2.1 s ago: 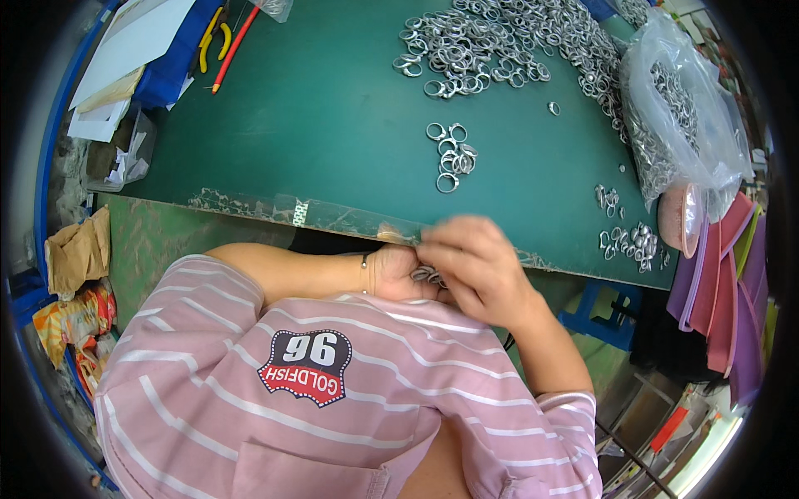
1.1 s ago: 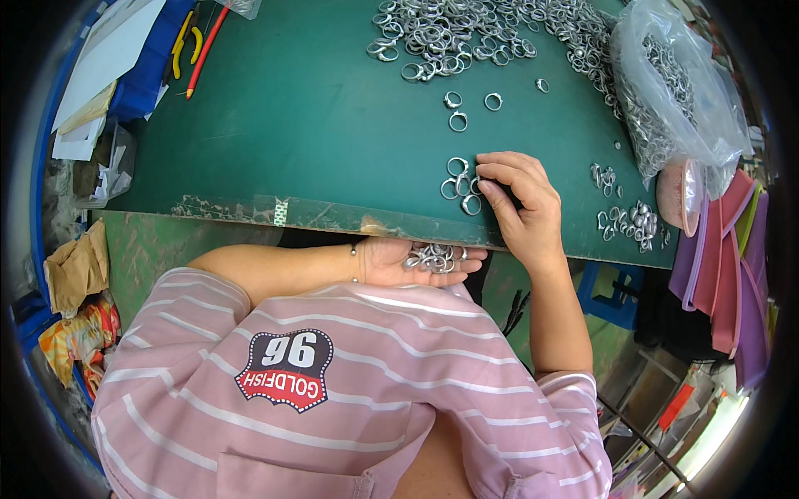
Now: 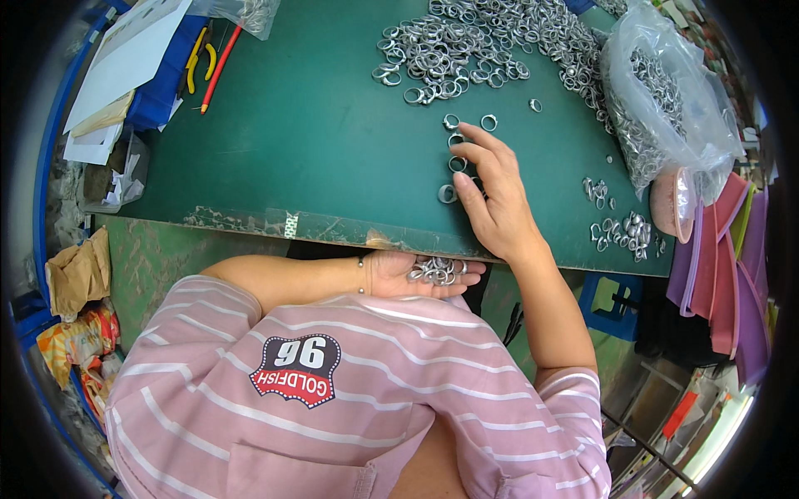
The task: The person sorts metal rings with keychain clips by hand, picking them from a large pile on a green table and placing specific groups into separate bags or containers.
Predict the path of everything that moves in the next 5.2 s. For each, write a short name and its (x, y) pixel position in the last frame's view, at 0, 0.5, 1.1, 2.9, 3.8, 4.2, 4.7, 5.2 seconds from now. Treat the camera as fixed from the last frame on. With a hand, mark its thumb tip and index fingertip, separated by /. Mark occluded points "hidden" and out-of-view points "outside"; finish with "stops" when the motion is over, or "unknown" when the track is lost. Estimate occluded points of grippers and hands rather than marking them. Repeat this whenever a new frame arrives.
batch of silver rings: hidden hidden hidden hidden hidden hidden (476, 182) (458, 197)
left hand: (446, 234)/(475, 254) (438, 239)/(469, 255) (433, 250)/(462, 266) (664, 51)/(648, 52) (434, 200)/(446, 181) (445, 181)/(450, 168) (440, 159)/(450, 151) (420, 212)/(428, 192)
right hand: (458, 180)/(458, 162) (471, 149)/(462, 124) (500, 84)/(498, 60) (495, 170)/(499, 162) (467, 198)/(477, 178) (469, 194)/(473, 169) (463, 188)/(468, 155) (444, 200)/(445, 179)

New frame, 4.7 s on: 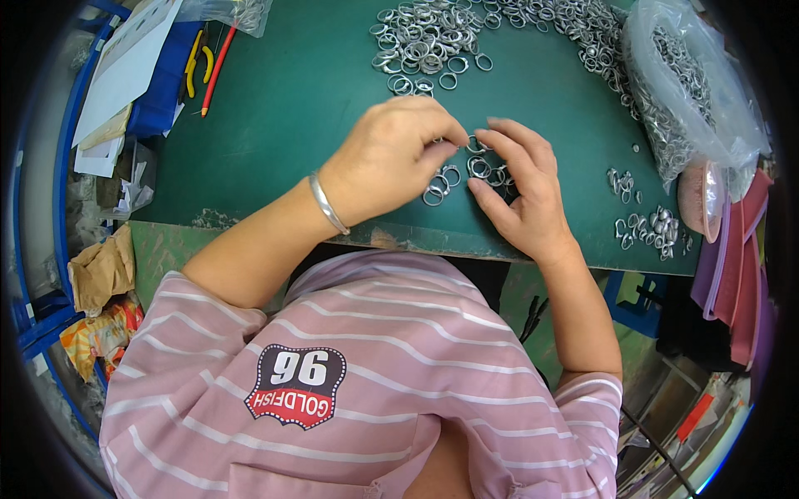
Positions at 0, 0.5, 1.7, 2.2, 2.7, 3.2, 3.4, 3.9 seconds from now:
batch of silver rings: (491, 175) (471, 191) (472, 199) stops
left hand: (449, 150)/(460, 142) (430, 207)/(438, 186) (419, 163)/(426, 132) (406, 122)/(409, 104) (397, 107)/(405, 75) (414, 153)/(425, 126) (424, 167)/(435, 142) (405, 92)/(406, 46)
right hand: (477, 181)/(481, 146) (457, 194)/(456, 171) (452, 156)/(443, 140) (437, 119)/(444, 109) (433, 129)/(436, 100) (440, 144)/(436, 126) (465, 118)/(469, 112) (491, 143)/(488, 125)

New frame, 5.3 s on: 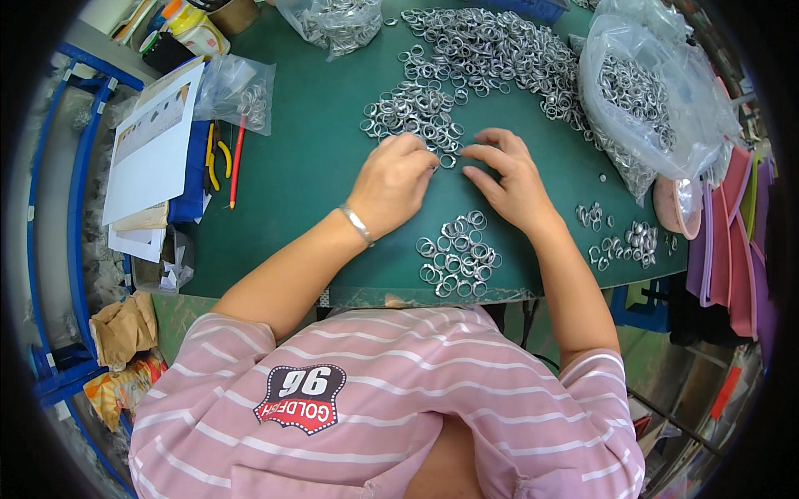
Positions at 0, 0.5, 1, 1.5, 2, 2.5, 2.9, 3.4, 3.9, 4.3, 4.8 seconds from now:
left hand: (426, 172)/(432, 164) (418, 177)/(424, 169) (419, 182)/(421, 172) (413, 183)/(417, 173) (408, 172)/(409, 146) (404, 163)/(403, 150) (412, 168)/(415, 156) (409, 174)/(414, 161) (394, 167)/(400, 153) (402, 178)/(405, 159) (401, 176)/(401, 161)
right hand: (468, 175)/(468, 160) (465, 184)/(467, 175) (460, 185)/(462, 174) (442, 189)/(439, 170) (453, 196)/(439, 177) (507, 176)/(493, 158) (472, 168)/(470, 155) (466, 181)/(460, 164) (445, 198)/(437, 177) (468, 181)/(460, 172) (450, 155)/(444, 142)

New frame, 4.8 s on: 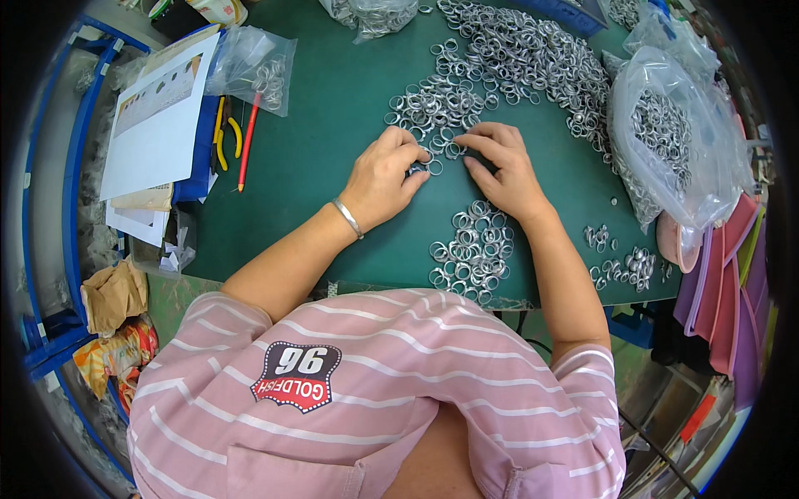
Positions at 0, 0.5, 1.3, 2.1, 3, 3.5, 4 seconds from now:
left hand: (421, 174)/(423, 158) (418, 178)/(421, 151) (417, 179)/(418, 152) (423, 206)/(430, 185) (417, 147)/(422, 122) (414, 150)/(418, 123) (416, 153)/(418, 128)
right hand: (472, 158)/(469, 144) (464, 162)/(457, 143) (459, 175)/(447, 158) (448, 205)/(440, 193) (492, 164)/(491, 148) (487, 163)/(490, 148) (454, 164)/(452, 149)

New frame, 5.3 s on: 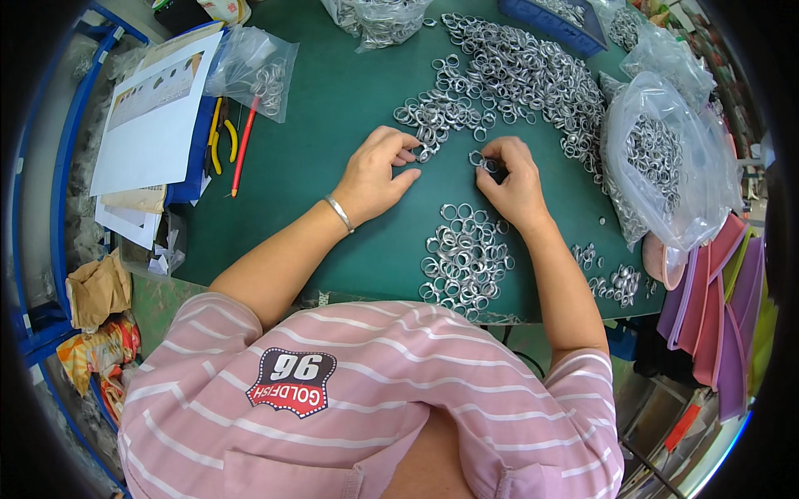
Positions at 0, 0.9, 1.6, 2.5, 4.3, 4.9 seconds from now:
batch of silver rings: (466, 259) (466, 259) (466, 259) (466, 259) (471, 257) (504, 211)
left hand: (414, 172)/(416, 144) (414, 174)/(417, 150) (414, 173)/(418, 151) (415, 173)/(420, 152) (413, 298)/(460, 211) (504, 229)/(518, 163)
right hand: (479, 166)/(485, 153) (498, 170)/(492, 164) (476, 133)/(480, 118) (462, 116)/(463, 109) (458, 322)/(510, 241) (464, 235)/(517, 173)

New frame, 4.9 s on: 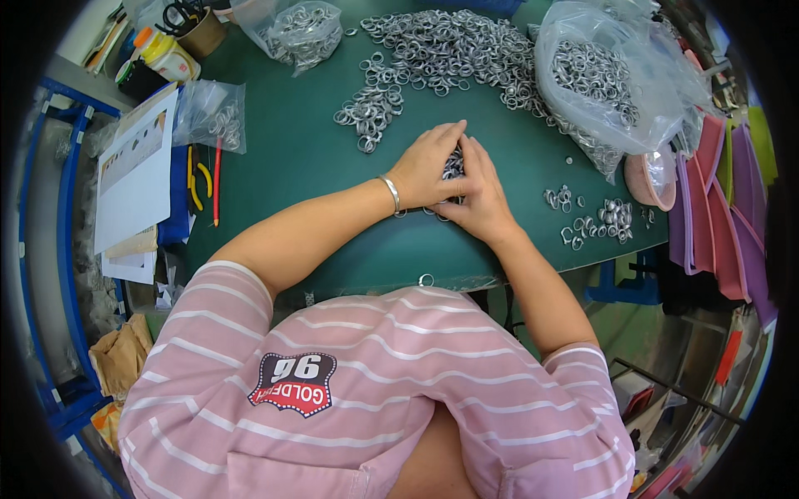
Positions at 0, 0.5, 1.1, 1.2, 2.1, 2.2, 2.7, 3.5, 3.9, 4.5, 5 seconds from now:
small pile of silver rings: (371, 112) (371, 112) (371, 112) (371, 112) (371, 112) (371, 112) (371, 112) (371, 112) (371, 112) (407, 135) (400, 182)
left hand: (467, 192)/(463, 127) (455, 129)/(470, 129) (580, 9)/(574, 10) (532, 18)/(527, 17) (379, 200)/(376, 194) (369, 201)/(367, 197) (377, 201)/(376, 196) (370, 183)/(370, 178) (350, 116)/(348, 101) (416, 119)/(413, 92) (410, 25)/(400, 12)
right hand: (433, 211)/(463, 136) (466, 152)/(466, 133) (624, 80)/(622, 68) (552, 132)/(545, 112) (401, 201)/(412, 196) (406, 198)/(422, 200) (583, 38)/(592, 49) (457, 191)/(479, 198) (533, 45)/(533, 33) (427, 132)/(426, 109) (470, 35)/(477, 22)

